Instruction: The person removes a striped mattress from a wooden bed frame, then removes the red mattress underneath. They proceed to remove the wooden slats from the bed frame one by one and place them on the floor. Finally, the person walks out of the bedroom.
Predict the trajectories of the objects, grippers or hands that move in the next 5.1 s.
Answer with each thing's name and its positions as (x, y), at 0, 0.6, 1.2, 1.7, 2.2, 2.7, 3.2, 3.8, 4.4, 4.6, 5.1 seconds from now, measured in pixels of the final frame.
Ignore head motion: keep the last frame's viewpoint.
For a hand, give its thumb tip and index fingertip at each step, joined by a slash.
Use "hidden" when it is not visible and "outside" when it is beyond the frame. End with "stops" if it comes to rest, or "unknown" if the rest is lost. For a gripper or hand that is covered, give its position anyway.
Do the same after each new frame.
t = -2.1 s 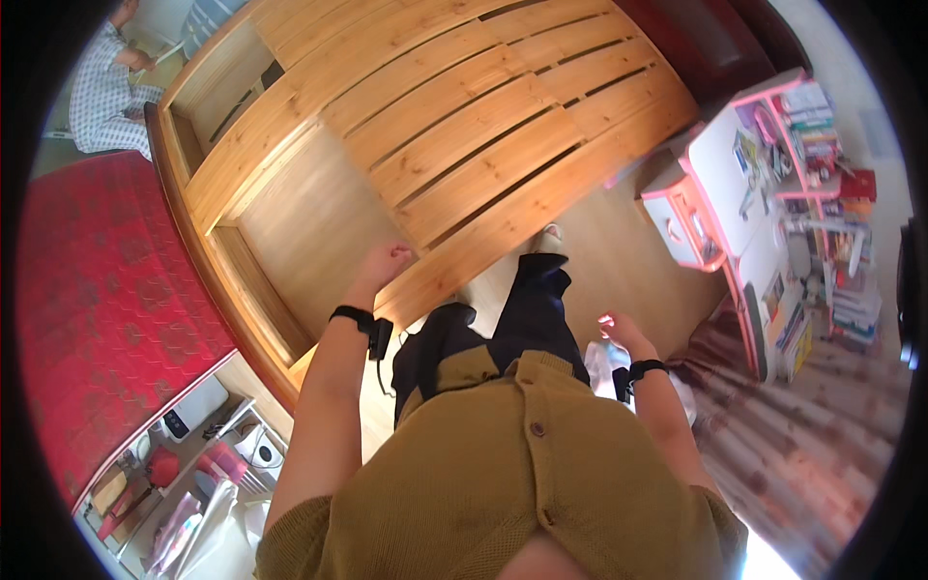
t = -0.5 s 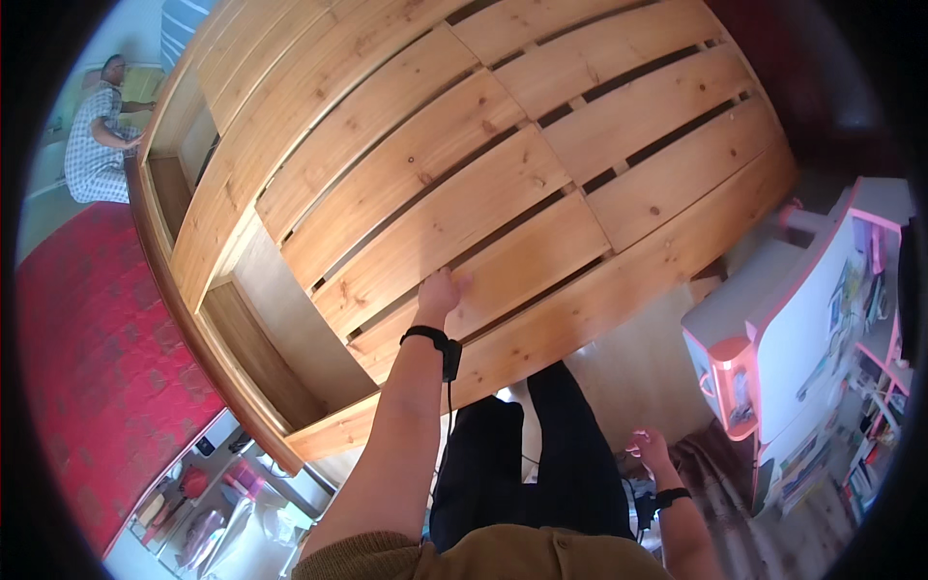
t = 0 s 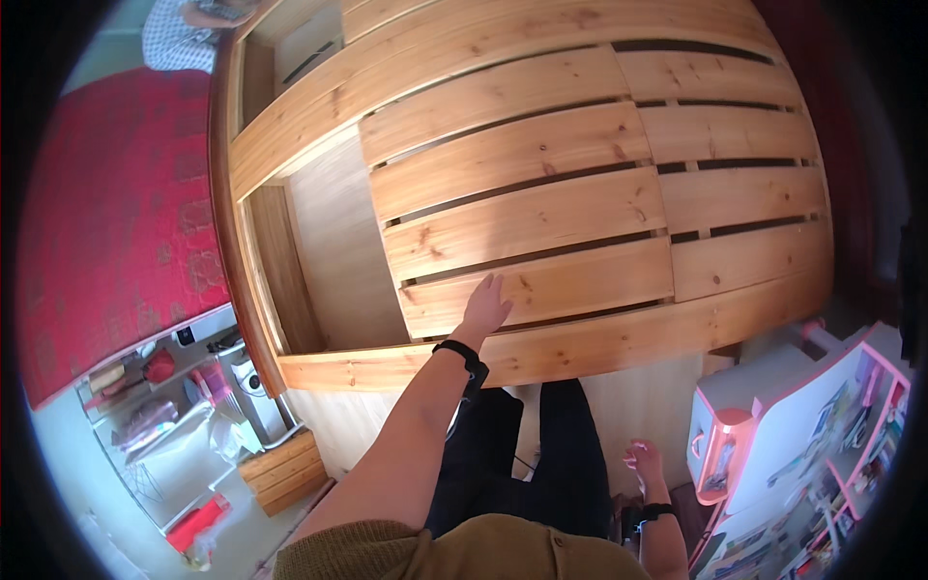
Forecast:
left hand: (509, 301)/(499, 277) (390, 391)/(389, 382) (352, 453)/(353, 452) (396, 511)/(398, 506) (404, 513)/(407, 510) (362, 512)/(365, 510) (370, 515)/(374, 511) (368, 511)/(370, 508) (333, 494)/(334, 491) (330, 492)/(332, 489) (340, 499)/(341, 497)
right hand: (634, 449)/(633, 443) (597, 444)/(596, 436) (590, 443)/(587, 431) (560, 445)/(553, 435) (461, 465)/(463, 449) (373, 488)/(375, 477) (368, 494)/(370, 482) (396, 491)/(397, 481) (480, 510)/(484, 501) (478, 511)/(481, 503) (449, 496)/(451, 487)

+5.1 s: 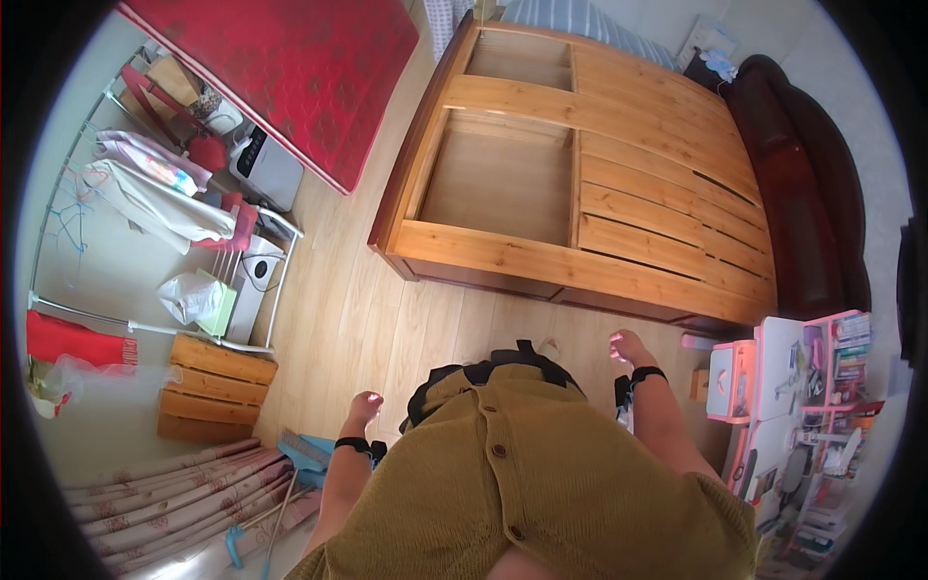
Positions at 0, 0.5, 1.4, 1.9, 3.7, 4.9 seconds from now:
left hand: (382, 399)/(380, 399) (387, 406)/(386, 406) (389, 399)/(387, 400) (386, 399)/(385, 399) (324, 300)/(325, 305) (308, 224)/(304, 229)
right hand: (613, 342)/(610, 340) (609, 345)/(605, 343) (610, 357)/(605, 356) (608, 353)/(604, 351) (573, 194)/(574, 197) (507, 290)/(506, 292)

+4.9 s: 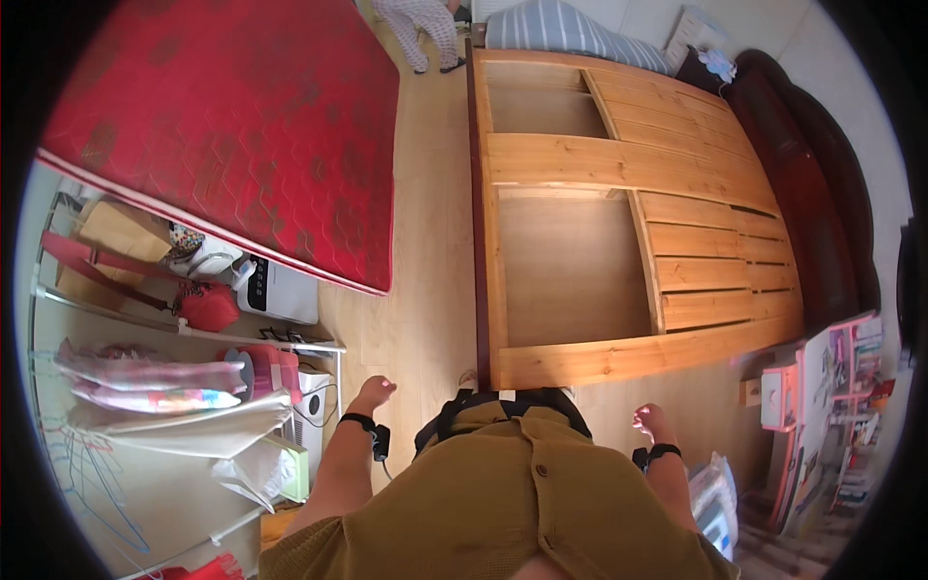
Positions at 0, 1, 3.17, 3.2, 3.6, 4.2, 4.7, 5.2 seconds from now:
left hand: (394, 386)/(388, 390) (398, 368)/(393, 374) (365, 356)/(370, 360) (364, 351)/(369, 355) (373, 289)/(374, 293) (378, 180)/(381, 186) (393, 91)/(396, 95) (390, 51)/(394, 53)
right hand: (636, 414)/(635, 415) (629, 418)/(627, 419) (619, 402)/(618, 403) (619, 398)/(618, 399) (566, 391)/(566, 392) (536, 323)/(536, 324) (544, 200)/(544, 205) (515, 149)/(516, 152)

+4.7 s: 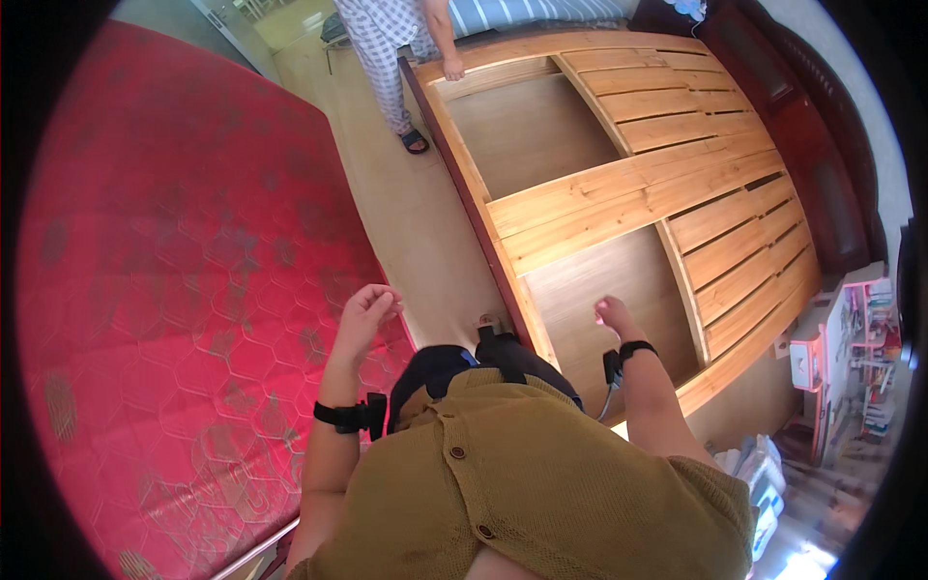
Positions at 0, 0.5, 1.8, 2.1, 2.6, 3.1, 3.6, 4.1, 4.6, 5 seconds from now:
left hand: (386, 294)/(393, 295) (326, 169)/(332, 169) (273, 16)/(276, 16) (249, 14)/(251, 13) (249, 14)/(252, 15) outside outside outside outside outside
right hand: (597, 308)/(596, 311) (547, 248)/(547, 249) (346, 1)/(347, 3) outside outside/(315, 1) outside outside outside outside outside

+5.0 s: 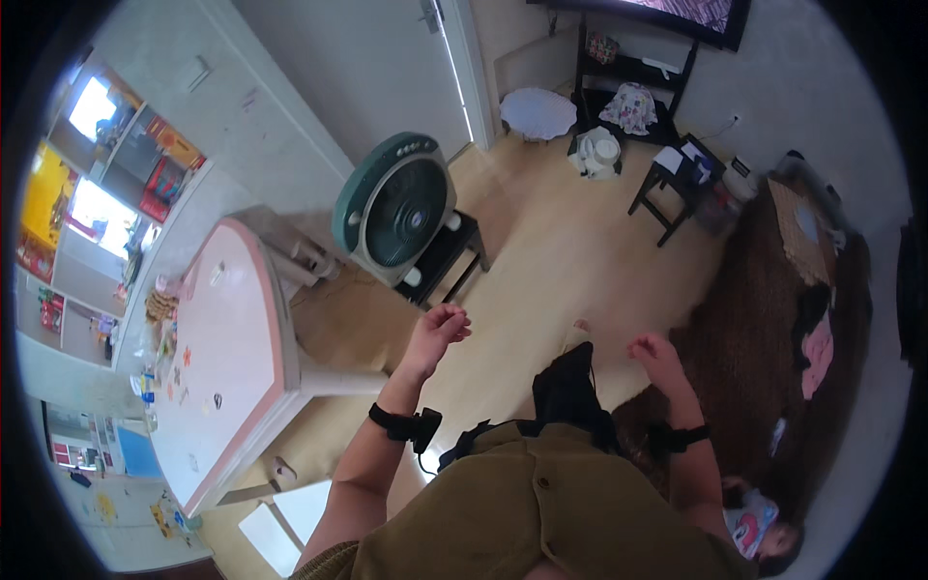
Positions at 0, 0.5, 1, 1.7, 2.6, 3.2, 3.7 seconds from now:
white door with silver lever handle: (370, 72) (370, 72) (370, 72) (306, 64) (273, 93) (296, 96) (308, 69)
left hand: (459, 315)/(464, 316) (513, 118)/(516, 119) (451, 51)/(454, 52) (392, 59)/(394, 60) (341, 46)/(332, 48) (318, 61)/(317, 65) (333, 60)/(332, 61)
right hand: (636, 348)/(633, 346) (593, 100)/(592, 100) (477, 26)/(474, 27) (394, 28)/(396, 29) (366, 43)/(366, 45) (360, 34)/(359, 34) (322, 48)/(323, 48)

